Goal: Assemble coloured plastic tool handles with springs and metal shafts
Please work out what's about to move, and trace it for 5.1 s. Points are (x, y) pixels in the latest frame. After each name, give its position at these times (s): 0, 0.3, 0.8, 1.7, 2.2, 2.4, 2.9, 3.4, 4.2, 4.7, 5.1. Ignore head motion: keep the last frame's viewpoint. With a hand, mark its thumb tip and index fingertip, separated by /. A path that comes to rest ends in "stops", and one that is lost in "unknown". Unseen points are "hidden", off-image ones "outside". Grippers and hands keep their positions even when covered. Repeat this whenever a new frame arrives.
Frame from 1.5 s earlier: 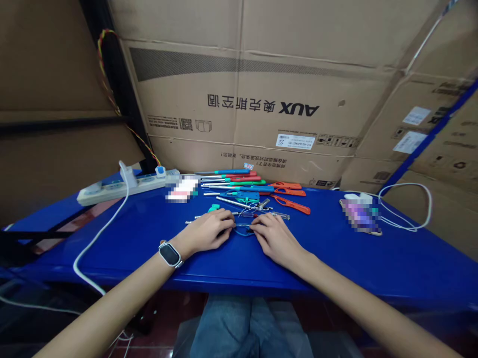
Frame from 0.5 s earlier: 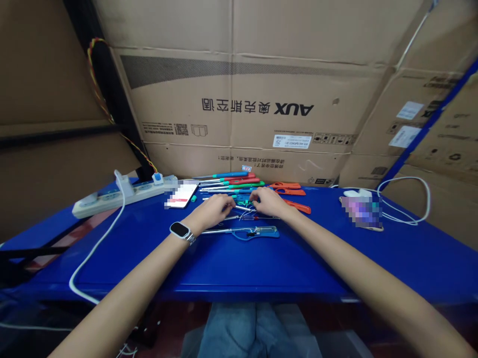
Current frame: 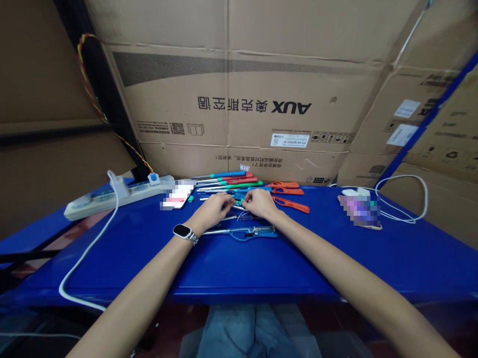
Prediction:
green plastic trigger: (239, 203) (241, 199) (246, 205) (243, 228) (243, 233) (246, 233) stops
left hand: (230, 204)/(235, 207) (236, 202)/(240, 196) (242, 211)/(243, 207) (239, 224)/(244, 226) (237, 228)/(242, 231) (239, 228)/(244, 230) (240, 230)/(241, 232) (238, 239)/(238, 242) (239, 238)/(239, 242) (235, 238)/(240, 234) (230, 207)/(231, 210)
right hand: (245, 202)/(245, 205) (248, 202)/(248, 204) (247, 210)/(247, 202) (257, 235)/(252, 236) (258, 239)/(255, 242) (258, 240)/(254, 242) (244, 235)/(248, 231) (248, 234)/(245, 233) (247, 232)/(246, 232) (248, 225)/(246, 224) (249, 202)/(246, 197)

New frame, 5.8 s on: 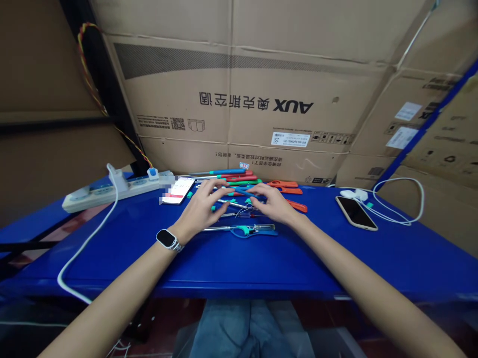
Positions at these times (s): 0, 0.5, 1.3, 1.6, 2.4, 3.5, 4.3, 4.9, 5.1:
blue lighter body with metal shaft: (246, 230) (246, 230) (246, 230) (241, 232) (247, 232) (235, 215) (188, 210) (205, 200) (219, 206)
blue handle cover half: (247, 200) (256, 215) (250, 230) (249, 230) (253, 231) (239, 230) (179, 223) hidden hidden
small green collar: hidden hidden hidden hidden hidden hidden hidden (237, 194) (265, 187)
left hand: (228, 201)/(235, 192) (235, 214)/(239, 209) (230, 213)/(232, 216) (224, 216)/(233, 219) (242, 230)/(238, 228) (237, 188)/(240, 200) (215, 190)/(212, 196) (219, 198)/(211, 207) (226, 206)/(220, 214)
right hand: (251, 198)/(244, 193) (253, 228)/(249, 211) (250, 237)/(245, 225) (250, 237)/(245, 225) (249, 239)/(247, 228) (233, 218)/(238, 225) (226, 206)/(226, 207) (233, 195)/(237, 196) (266, 185)/(264, 186)

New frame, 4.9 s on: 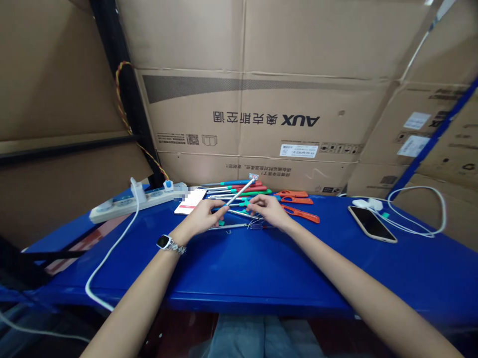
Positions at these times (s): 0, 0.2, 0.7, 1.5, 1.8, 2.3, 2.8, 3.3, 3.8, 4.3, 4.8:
blue lighter body with metal shaft: (220, 211) (232, 216) (233, 220) (243, 219) (245, 221) (243, 220) (252, 210) (252, 214) (264, 209) (243, 226) (247, 244)
small green collar: (249, 204) (277, 197) (272, 203) (252, 217) (248, 220) (247, 219) (266, 208) (265, 209) (277, 202) hidden hidden
left hand: (232, 208)/(224, 217) (239, 217)/(233, 224) (241, 221)/(236, 229) (249, 225)/(251, 203) (250, 227)/(254, 204) (249, 226)/(255, 200) (243, 219)/(235, 215) (249, 226)/(240, 230) (257, 222)/(253, 227) (235, 226)/(237, 229) (251, 252)/(247, 238)
right hand: (245, 205)/(249, 206) (278, 195)/(276, 196) (272, 204)/(269, 203) (252, 220)/(257, 216) (249, 219)/(257, 221) (245, 219)/(254, 221) (269, 201)/(274, 210) (267, 203)/(273, 208) (256, 213)/(255, 215) (248, 238)/(248, 228) (258, 239)/(250, 233)

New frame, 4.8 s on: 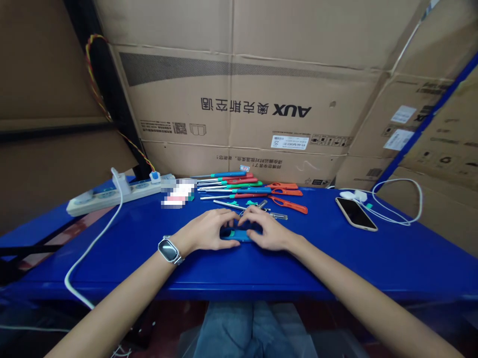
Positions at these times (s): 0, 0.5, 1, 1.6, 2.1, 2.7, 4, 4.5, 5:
blue lighter body with metal shaft: (236, 236) (234, 237) (226, 238) (226, 238) (226, 238) (226, 238) (226, 238) (234, 234) (230, 232)
small purple-handled screwdriver: hidden (252, 212) (241, 206) (236, 208) (249, 205) (250, 205) (250, 206) (261, 206) (258, 207)
left hand: (240, 243)/(236, 230) (239, 246)/(236, 232) (216, 198)/(217, 211) (220, 200)/(219, 213) (230, 222)/(227, 217) (229, 217)/(229, 219) (237, 217)/(234, 221) (245, 240)/(242, 232) (242, 238)/(239, 231)
right hand: (246, 230)/(239, 225) (248, 211)/(249, 211) (237, 195)/(233, 204) (229, 203)/(227, 214) (244, 194)/(239, 206) (247, 193)/(243, 203) (247, 194)/(245, 208) (254, 192)/(255, 209) (248, 194)/(251, 216)

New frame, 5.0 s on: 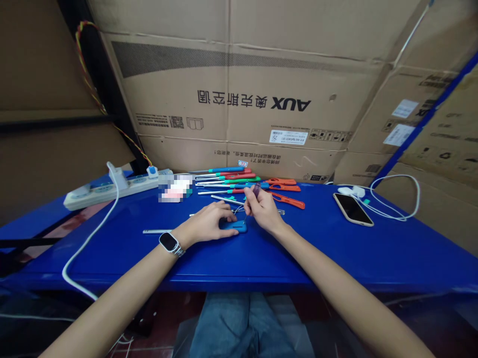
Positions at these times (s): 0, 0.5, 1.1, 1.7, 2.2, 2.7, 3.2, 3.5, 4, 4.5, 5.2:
small purple-handled screwdriver: (252, 201) (246, 202) (241, 202) (247, 198) (250, 197) (251, 198) (251, 198) (249, 193) (250, 202) (246, 202) (245, 201)
left hand: (238, 232)/(236, 225) (239, 233)/(235, 226) (255, 186)/(250, 188) (254, 186)/(253, 190) (254, 186)/(251, 189) (257, 189)/(251, 191) (256, 190)/(250, 192) (249, 187)/(252, 184) (241, 231)/(243, 223) stops
right hand: (245, 189)/(248, 210) (238, 193)/(244, 213) (238, 198)/(240, 203) (242, 199)/(245, 196) (242, 199)/(251, 197) (238, 200)/(252, 200) (239, 201)/(250, 200) (243, 200)/(247, 203) (239, 198)/(242, 180) (246, 189)/(241, 193) (240, 188)/(253, 191)

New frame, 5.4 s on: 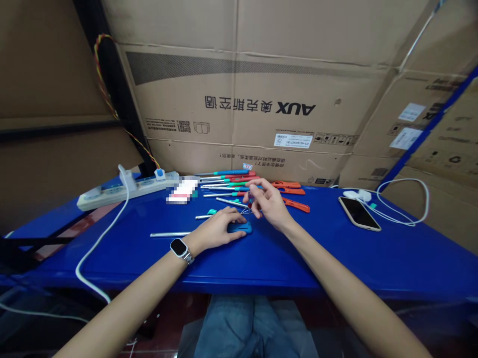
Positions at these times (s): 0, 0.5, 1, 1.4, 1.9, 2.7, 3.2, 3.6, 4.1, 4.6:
blue lighter body with metal shaft: (233, 229) (233, 228) (233, 228) (226, 229) (237, 214) (243, 184) (234, 183) stops
small purple-handled screwdriver: (251, 203) (252, 204) (254, 200) (273, 237) (263, 229) stops
orange handle half: (296, 205) (296, 205) (296, 205) (296, 205) (296, 205) (296, 205) (287, 196) (300, 198) (297, 194) (307, 195)
orange handle half: (292, 191) (292, 191) (292, 191) (292, 191) (292, 191) (292, 191) (292, 191) (292, 191) (298, 188) (301, 194)
left hand: (247, 234)/(247, 226) (247, 233)/(247, 225) (246, 232)/(247, 210) (224, 237)/(227, 226) (237, 221)/(241, 211) (231, 185)/(237, 182) (261, 193)/(264, 195) (274, 193)/(281, 191) (274, 189)/(276, 189) (280, 195)/(278, 194)
right hand: (249, 187)/(250, 190) (246, 193)/(256, 195) (252, 189)/(249, 192) (254, 223)/(256, 220) (244, 223)/(238, 211) (259, 186)/(257, 178) (291, 200)/(283, 195) (291, 203)/(288, 193) (293, 197)/(292, 190) (291, 203)/(290, 198)

